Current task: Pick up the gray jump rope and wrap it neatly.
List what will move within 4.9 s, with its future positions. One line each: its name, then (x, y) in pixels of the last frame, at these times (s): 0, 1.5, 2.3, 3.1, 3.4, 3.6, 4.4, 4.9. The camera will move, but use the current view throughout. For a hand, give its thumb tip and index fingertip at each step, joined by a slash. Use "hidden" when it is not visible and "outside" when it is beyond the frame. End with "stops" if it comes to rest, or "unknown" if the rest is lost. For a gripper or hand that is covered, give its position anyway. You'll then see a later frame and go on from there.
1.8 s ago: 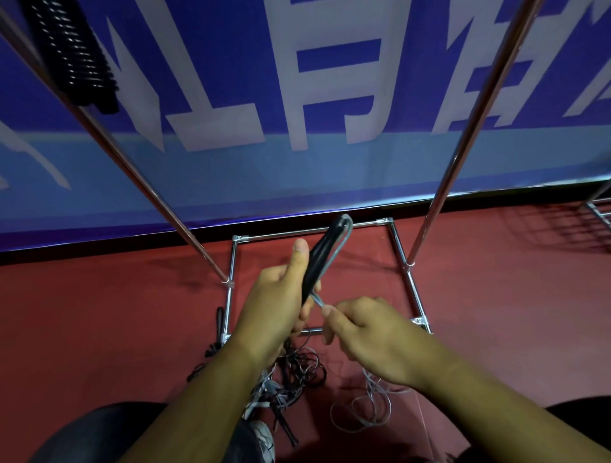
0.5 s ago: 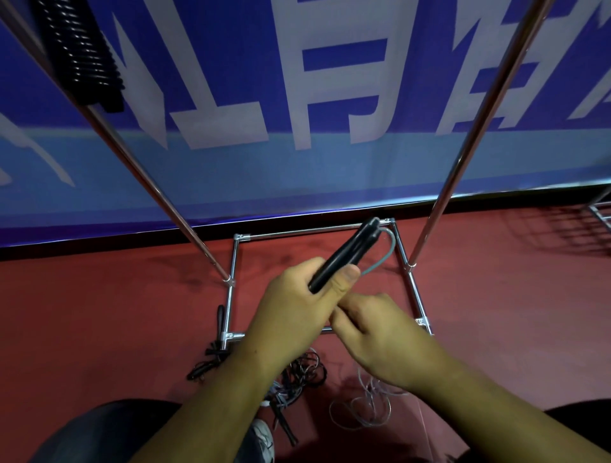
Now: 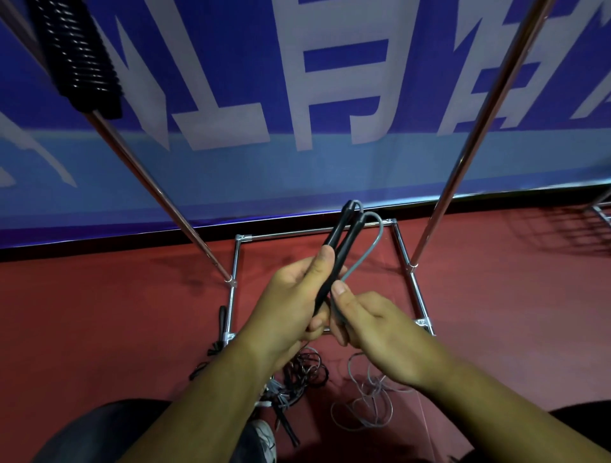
gray jump rope with black handles: (339, 256) (392, 347) (343, 289) (360, 280) (361, 293) (366, 295) (386, 287) (385, 287)
left hand: (330, 251)/(340, 283) (381, 328)/(328, 350) (332, 271)/(334, 311) (340, 270)/(326, 294) (368, 298)/(349, 290) (373, 304)/(353, 288) (328, 262)/(348, 271) (347, 268)/(361, 284)
right hand: (336, 279)/(346, 339) (356, 303)/(382, 330) (337, 296)/(342, 315) (337, 271)/(341, 355) (346, 263)/(371, 331) (359, 280)/(372, 324) (349, 269)/(360, 324) (340, 273)/(367, 331)

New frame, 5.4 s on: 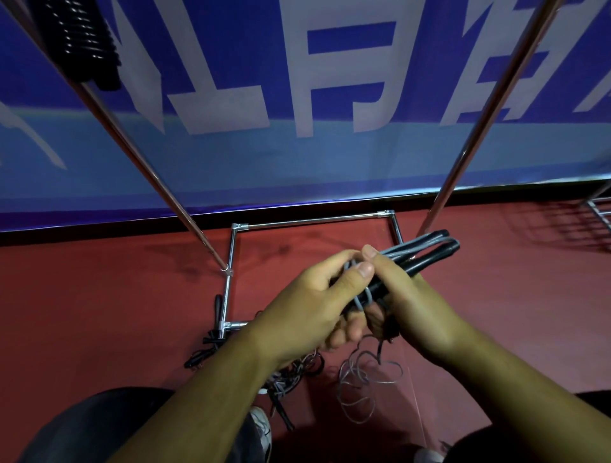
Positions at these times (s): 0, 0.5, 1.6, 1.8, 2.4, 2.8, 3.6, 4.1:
gray jump rope with black handles: (393, 263) (368, 258) (387, 275) (391, 271) (392, 252) (353, 240) (368, 268) (376, 247)
left hand: (369, 264)/(384, 270) (355, 257)/(364, 263) (380, 290)/(385, 256) (389, 292)/(387, 251) (368, 262)/(381, 267) (344, 245)/(355, 253) (377, 282)/(363, 228) (364, 268)/(372, 261)
right hand: (362, 249)/(363, 307) (371, 232)/(360, 294) (375, 240)/(387, 297) (385, 246)/(388, 276) (365, 240)/(372, 290) (353, 257)/(344, 295) (363, 247)/(376, 296) (357, 239)/(365, 314)

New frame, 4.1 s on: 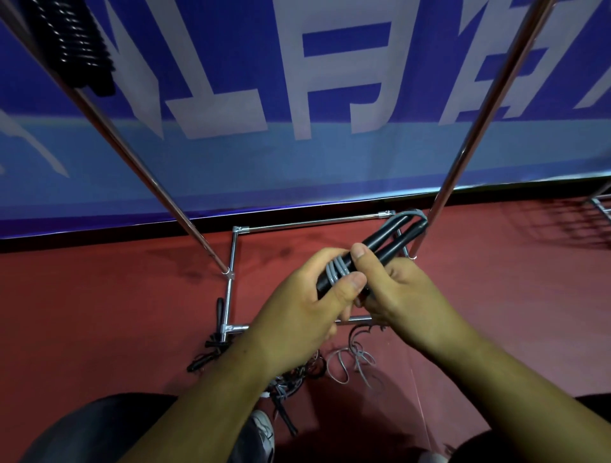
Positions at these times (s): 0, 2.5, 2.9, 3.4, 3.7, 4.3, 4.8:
gray jump rope with black handles: (370, 250) (373, 256) (381, 248) (348, 237) (356, 253) (358, 245) (353, 251)
left hand: (359, 272)/(366, 265) (380, 297)/(349, 267) (366, 269)/(366, 253) (335, 253)/(337, 227) (350, 281)/(359, 244) (366, 262)/(364, 241) (357, 279)/(348, 238)

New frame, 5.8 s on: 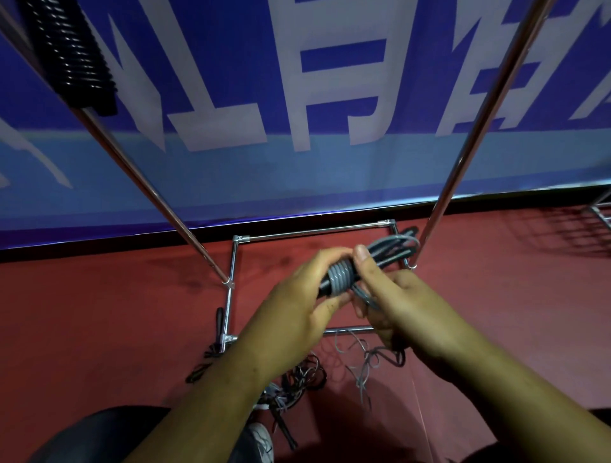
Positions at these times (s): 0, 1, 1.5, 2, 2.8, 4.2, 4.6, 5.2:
gray jump rope with black handles: (351, 270) (341, 265) (344, 261) (358, 274) (338, 253) (358, 282) (364, 271) (346, 276)
left hand: (347, 297)/(356, 255) (350, 285)/(336, 255) (341, 286)/(340, 248) (357, 300)/(354, 260) (329, 256)/(335, 246) (353, 305)/(358, 244) (369, 294)/(351, 244) (319, 246)/(322, 232)
right hand: (357, 250)/(363, 312) (342, 267)/(349, 317) (346, 285)/(341, 312) (356, 252)/(368, 295) (344, 278)/(321, 293) (382, 266)/(352, 283) (360, 247)/(361, 279) (345, 268)/(340, 292)

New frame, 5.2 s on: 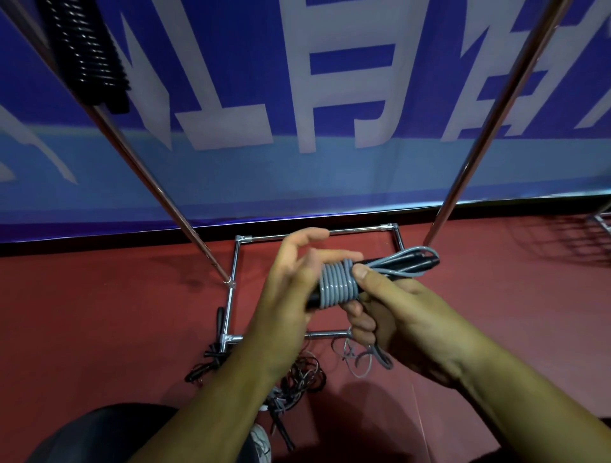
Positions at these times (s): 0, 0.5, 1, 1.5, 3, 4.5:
gray jump rope with black handles: (353, 279) (355, 281) (353, 261) (338, 256) (364, 282) (366, 274)
left hand: (328, 248)/(330, 234) (308, 254)/(330, 255) (349, 274)/(353, 251) (328, 260)/(335, 244) (358, 299)/(370, 272) (353, 295)/(370, 252)
right hand: (352, 271)/(347, 295) (347, 283)/(332, 302) (353, 274)/(360, 300) (347, 282)/(344, 312) (373, 253)/(372, 312) (377, 241)/(366, 305)

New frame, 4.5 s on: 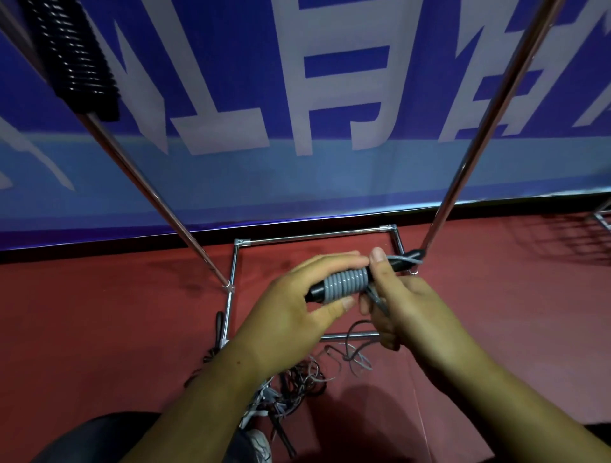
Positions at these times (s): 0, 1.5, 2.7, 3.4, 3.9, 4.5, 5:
gray jump rope with black handles: (361, 279) (344, 276) (338, 266) (344, 274) (330, 272) (337, 280) (327, 264)
left hand: (349, 300)/(365, 257) (347, 297)/(346, 256) (333, 284)/(340, 246) (346, 285)/(345, 248) (335, 286)/(336, 260) (330, 285)/(337, 265) (331, 277)/(329, 250)
right hand: (372, 245)/(362, 311) (350, 266)/(370, 327) (352, 283)/(366, 316) (355, 260)/(362, 303) (343, 277)/(344, 329) (334, 319)/(354, 336) (337, 287)/(328, 319)

